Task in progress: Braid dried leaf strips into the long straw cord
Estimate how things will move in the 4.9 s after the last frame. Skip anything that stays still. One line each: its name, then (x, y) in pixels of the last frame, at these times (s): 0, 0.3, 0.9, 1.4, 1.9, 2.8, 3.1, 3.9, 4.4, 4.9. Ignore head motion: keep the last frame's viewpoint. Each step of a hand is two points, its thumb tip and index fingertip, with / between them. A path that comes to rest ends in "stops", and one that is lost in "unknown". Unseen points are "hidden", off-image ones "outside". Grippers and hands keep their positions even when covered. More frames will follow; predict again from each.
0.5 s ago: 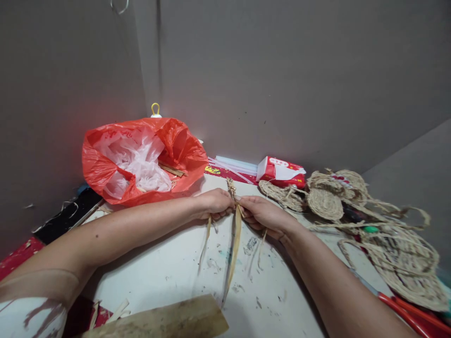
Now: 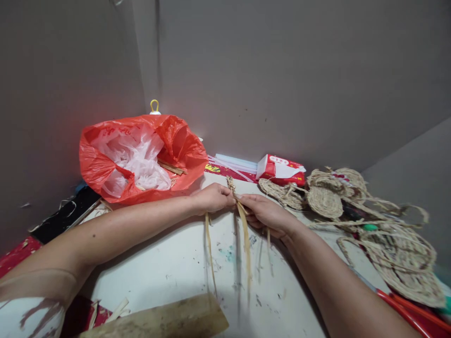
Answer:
left hand: (238, 201)/(232, 206) (237, 200)/(232, 205) (233, 202)/(235, 209) (234, 204)/(237, 213) (235, 215)/(236, 215) (239, 205)/(234, 211) (233, 202)/(234, 210) (238, 205)/(230, 208) (237, 203)/(229, 205) (235, 203)/(232, 208)
right hand: (232, 197)/(245, 208) (233, 198)/(245, 207) (230, 201)/(241, 212) (230, 202)/(236, 214) (230, 206)/(243, 211) (229, 204)/(241, 213) (230, 204)/(236, 212) (235, 209)/(242, 217) (230, 211)/(231, 223) (236, 213)/(247, 234)

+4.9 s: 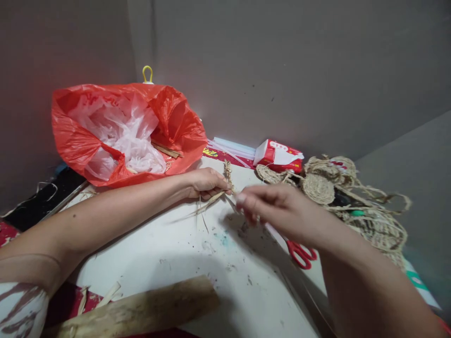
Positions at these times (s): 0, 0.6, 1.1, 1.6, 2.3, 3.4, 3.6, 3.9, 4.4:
left hand: (233, 189)/(230, 193) (230, 194)/(231, 200) (223, 186)/(220, 195) (231, 219)/(233, 220) (233, 189)/(233, 197) (234, 189)/(230, 196) (231, 191)/(226, 191) (236, 192)/(226, 191) (233, 188)/(229, 191)
right hand: (236, 200)/(245, 221) (226, 187)/(235, 200) (226, 190)/(231, 197) (225, 188)/(232, 198) (228, 189)/(237, 197) (234, 190)/(233, 201) (226, 197)/(221, 205) (231, 211)/(226, 210) (239, 177)/(241, 191)

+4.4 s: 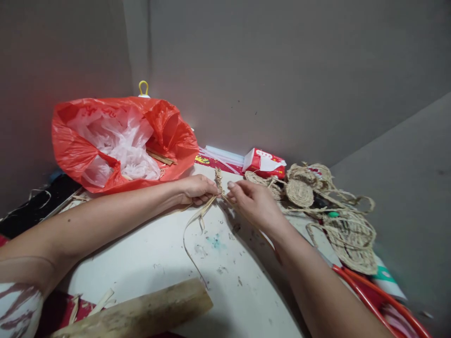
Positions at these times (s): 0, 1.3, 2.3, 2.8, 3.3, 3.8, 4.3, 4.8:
wide dried leaf strip: (142, 313) (142, 313) (142, 313) (142, 313) (157, 317) (160, 240) (174, 248) (186, 250)
left hand: (223, 192)/(219, 196) (220, 195)/(216, 202) (223, 191)/(223, 196) (191, 162)/(191, 171) (168, 298)/(167, 306) (186, 229)/(191, 224) (206, 212)/(197, 212) (206, 207)/(206, 209)
right hand: (227, 182)/(230, 195) (219, 189)/(233, 199) (223, 191)/(229, 195) unknown

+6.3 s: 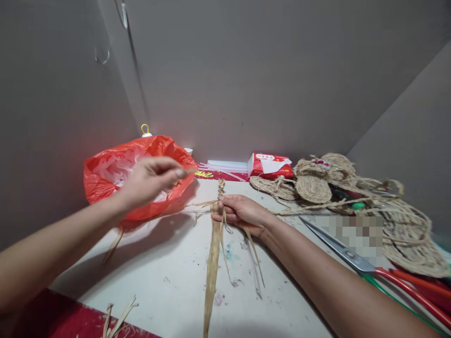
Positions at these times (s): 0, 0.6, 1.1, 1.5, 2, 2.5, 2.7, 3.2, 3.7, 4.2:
left hand: (184, 174)/(184, 178) (216, 205)/(209, 205) (216, 194)/(215, 202) (218, 195)/(223, 209) (215, 200)/(218, 208) (217, 199)/(220, 207) (218, 199)/(218, 209) (219, 201)/(219, 206) (221, 202)/(216, 208) (224, 201)/(222, 210)

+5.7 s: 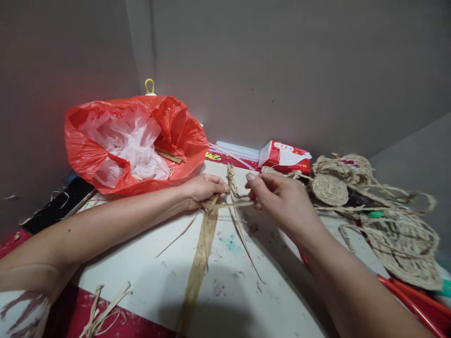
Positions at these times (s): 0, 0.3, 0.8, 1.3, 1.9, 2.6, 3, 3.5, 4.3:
left hand: (230, 189)/(225, 190) (231, 189)/(228, 190) (234, 186)/(230, 192) (226, 189)/(227, 195) (232, 205)/(231, 204) (234, 192)/(231, 200) (236, 197)/(233, 201) (234, 196)/(232, 201) (237, 196)/(226, 200)
right hand: (237, 183)/(240, 198) (226, 187)/(230, 198) (229, 188)/(240, 199) (226, 188)/(229, 197) (226, 190)/(242, 201) (229, 193)/(238, 202) (232, 197)/(234, 204) (236, 199)/(235, 208) (225, 216)/(227, 227)

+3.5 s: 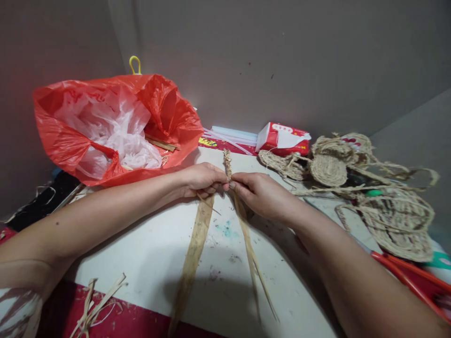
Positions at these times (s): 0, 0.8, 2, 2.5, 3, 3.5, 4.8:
left hand: (229, 183)/(227, 187) (233, 182)/(221, 187) (214, 188)/(217, 194) (220, 196)/(225, 193) (220, 180)/(219, 191) (219, 184)/(217, 192) (227, 179)/(220, 184)
right hand: (231, 185)/(231, 194) (220, 203)/(222, 214) (215, 182)/(222, 191) (213, 179)/(227, 191) (217, 182)/(224, 191) (218, 187)/(221, 198) (209, 237)/(219, 247)

